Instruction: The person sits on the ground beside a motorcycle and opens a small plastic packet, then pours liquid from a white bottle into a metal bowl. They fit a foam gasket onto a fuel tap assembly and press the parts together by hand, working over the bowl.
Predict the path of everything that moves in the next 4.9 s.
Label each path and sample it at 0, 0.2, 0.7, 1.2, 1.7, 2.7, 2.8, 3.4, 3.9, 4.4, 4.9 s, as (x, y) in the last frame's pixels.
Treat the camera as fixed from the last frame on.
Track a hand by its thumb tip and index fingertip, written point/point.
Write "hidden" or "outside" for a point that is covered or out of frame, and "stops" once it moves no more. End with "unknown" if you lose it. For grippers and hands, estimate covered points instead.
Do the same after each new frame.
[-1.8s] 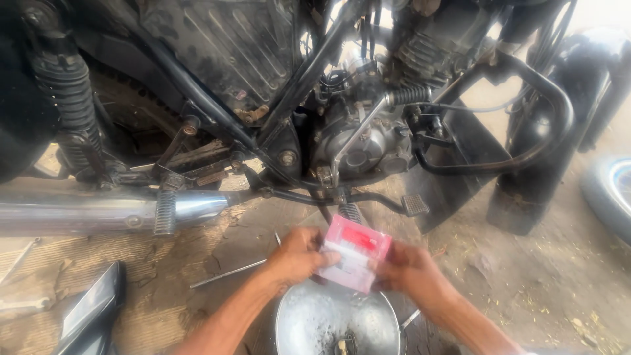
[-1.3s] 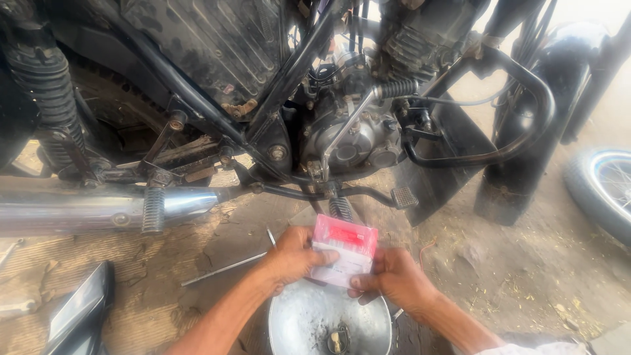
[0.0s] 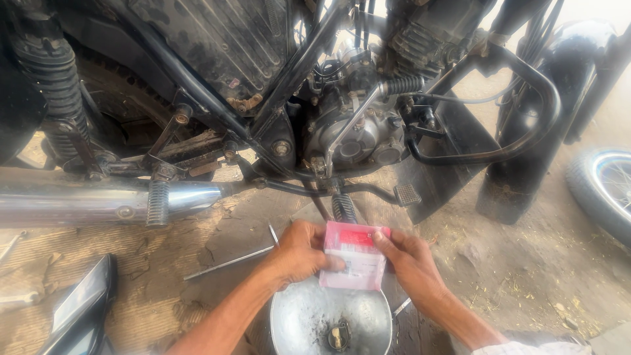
red and white plastic packet: (355, 255) (356, 252) (354, 237) (350, 233) (344, 259) (345, 280) (348, 278) (345, 285) (335, 298) (339, 309) (334, 306)
left hand: (342, 268)/(342, 244) (341, 263)/(340, 248) (343, 264)/(340, 252) (339, 260)/(336, 250) (332, 252)/(329, 240) (342, 263)/(334, 254) (347, 265)/(344, 254) (344, 264)/(343, 263) (349, 264)/(349, 257) (352, 267)/(351, 269) (348, 262)/(350, 267)
right hand: (375, 238)/(367, 240) (378, 237)/(370, 239) (359, 269)/(358, 259) (360, 263)/(357, 264) (371, 253)/(363, 251) (359, 266)/(359, 268) (360, 266)/(360, 266) (357, 276)/(352, 272) (356, 275)/(351, 271) (361, 280)/(369, 285) (357, 280)/(363, 282)

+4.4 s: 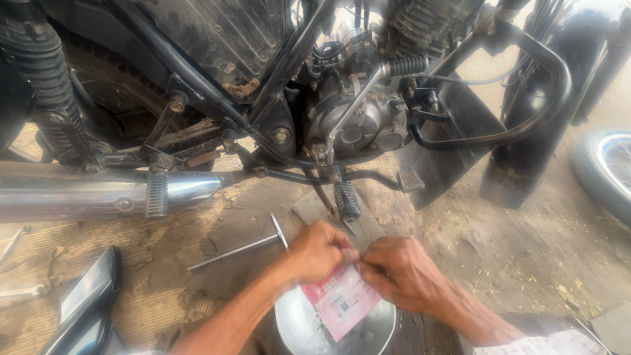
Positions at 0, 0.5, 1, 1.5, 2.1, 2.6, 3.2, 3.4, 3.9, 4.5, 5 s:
red and white plastic packet: (341, 296) (336, 294) (336, 292) (339, 283) (361, 262) (357, 261) (355, 254) (358, 247) (355, 252) (354, 250) (354, 240)
left hand: (354, 254)/(353, 256) (350, 249)/(352, 253) (355, 251)/(349, 255) (349, 238)/(352, 249) (358, 216)/(358, 222) (344, 211)/(355, 223) (343, 209)/(352, 226) (348, 226)/(351, 217) (351, 234)/(334, 222) (346, 230)/(346, 221) (349, 235)/(352, 227)
right hand: (363, 267)/(372, 272) (359, 268)/(365, 269) (360, 272)/(370, 276) (356, 261)/(365, 260) (370, 232)/(368, 223) (363, 235)/(372, 230) (365, 238)/(367, 229) (374, 226)/(375, 219) (377, 238)/(376, 229) (372, 238)/(368, 230) (375, 235)/(363, 229)

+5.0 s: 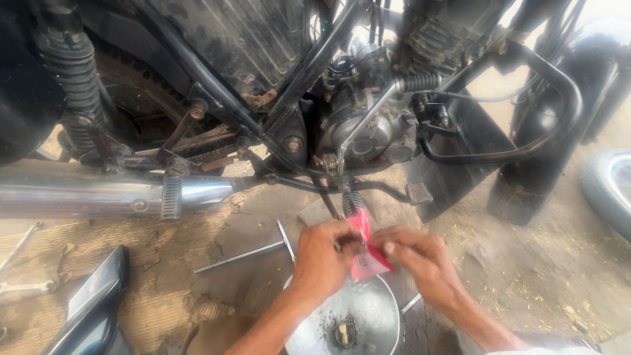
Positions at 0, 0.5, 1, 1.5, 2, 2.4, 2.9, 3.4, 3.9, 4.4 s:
red and white plastic packet: (366, 251) (371, 253) (372, 254) (370, 253) (373, 255) (370, 256) (376, 261) (368, 252) (371, 256) (377, 261)
left hand: (362, 246)/(364, 238) (367, 250)/(371, 243) (365, 250)/(366, 249) (369, 259)/(365, 255) (366, 253)/(368, 257) (363, 255)/(366, 255) (362, 263)/(375, 266) (361, 251)/(362, 252) (357, 253)/(371, 244) (367, 257)/(375, 254)
right hand: (387, 247)/(375, 241) (382, 255)/(384, 240) (383, 248)/(389, 238) (381, 257)/(386, 240) (386, 250)/(393, 241) (383, 258)/(382, 239) (382, 261)/(394, 247) (390, 252)/(386, 240) (380, 260)/(380, 240) (386, 258)/(385, 242)

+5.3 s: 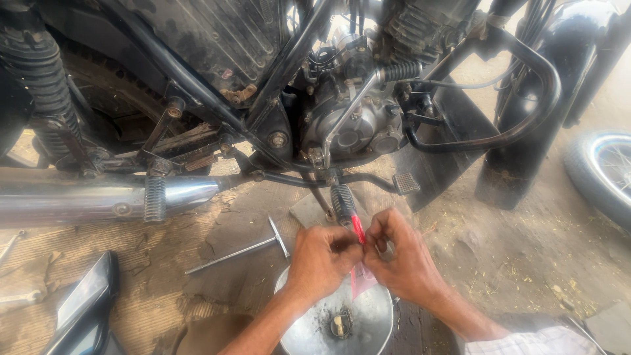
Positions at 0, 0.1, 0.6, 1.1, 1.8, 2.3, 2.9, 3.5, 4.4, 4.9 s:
red and white plastic packet: (360, 261) (360, 261) (358, 247) (358, 247) (358, 264) (355, 261) (352, 271) (346, 272) (353, 263) (351, 261)
left hand: (356, 251)/(361, 246) (355, 249)/(360, 244) (346, 235)/(348, 231) (347, 239)/(353, 238) (349, 240)/(350, 229) (346, 236)/(347, 224) (355, 239)/(360, 239) (345, 235)/(356, 244) (345, 230)/(344, 231) (344, 227)/(346, 229)
right hand: (367, 250)/(373, 234) (367, 249)/(374, 234) (368, 239)/(362, 228) (364, 256)/(359, 237) (381, 239)/(365, 236) (368, 244)/(366, 234) (360, 257)/(369, 252) (353, 257)/(360, 260) (365, 246)/(359, 252) (362, 255)/(354, 245)

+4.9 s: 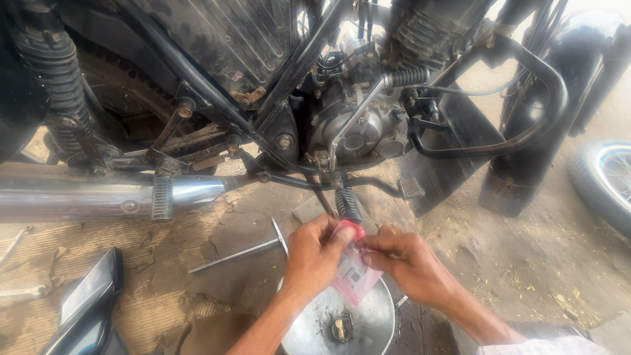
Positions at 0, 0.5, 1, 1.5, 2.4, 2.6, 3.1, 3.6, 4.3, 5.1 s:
red and white plastic packet: (355, 264) (355, 269) (356, 249) (350, 257) (352, 274) (353, 270) (357, 257) (349, 247) (348, 242) (345, 244)
left hand: (350, 230)/(352, 232) (353, 233)/(354, 236) (353, 238)/(350, 227) (344, 245)/(347, 237) (350, 266)/(355, 258) (353, 260)/(354, 251) (345, 251)/(354, 245) (346, 246)/(339, 247) (328, 218)/(343, 235) (326, 222)/(336, 226)
right hand: (366, 259)/(358, 248) (362, 263)/(359, 255) (370, 268)/(355, 248) (382, 283)/(360, 269) (370, 271)/(363, 266) (369, 269)/(365, 261) (368, 260)/(362, 255) (364, 258)/(365, 247) (367, 247)/(363, 234) (370, 268)/(354, 243)

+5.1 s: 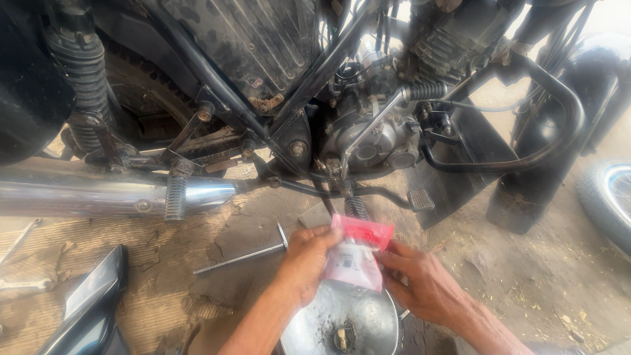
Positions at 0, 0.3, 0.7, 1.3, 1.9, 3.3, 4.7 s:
red and white plastic packet: (358, 252) (358, 250) (360, 247) (352, 238) (337, 239) (346, 247) (340, 246)
left hand: (341, 230)/(350, 234) (343, 235)/(346, 235) (344, 236)/(347, 233) (363, 239)/(338, 201) (323, 222)/(334, 197) (340, 232)/(362, 226) (333, 229)/(341, 202)
right hand: (383, 278)/(367, 252) (379, 282)/(365, 256) (384, 259)/(366, 243) (375, 254)/(366, 249) (351, 274)/(357, 274) (360, 270)/(364, 265) (366, 264)/(374, 268)

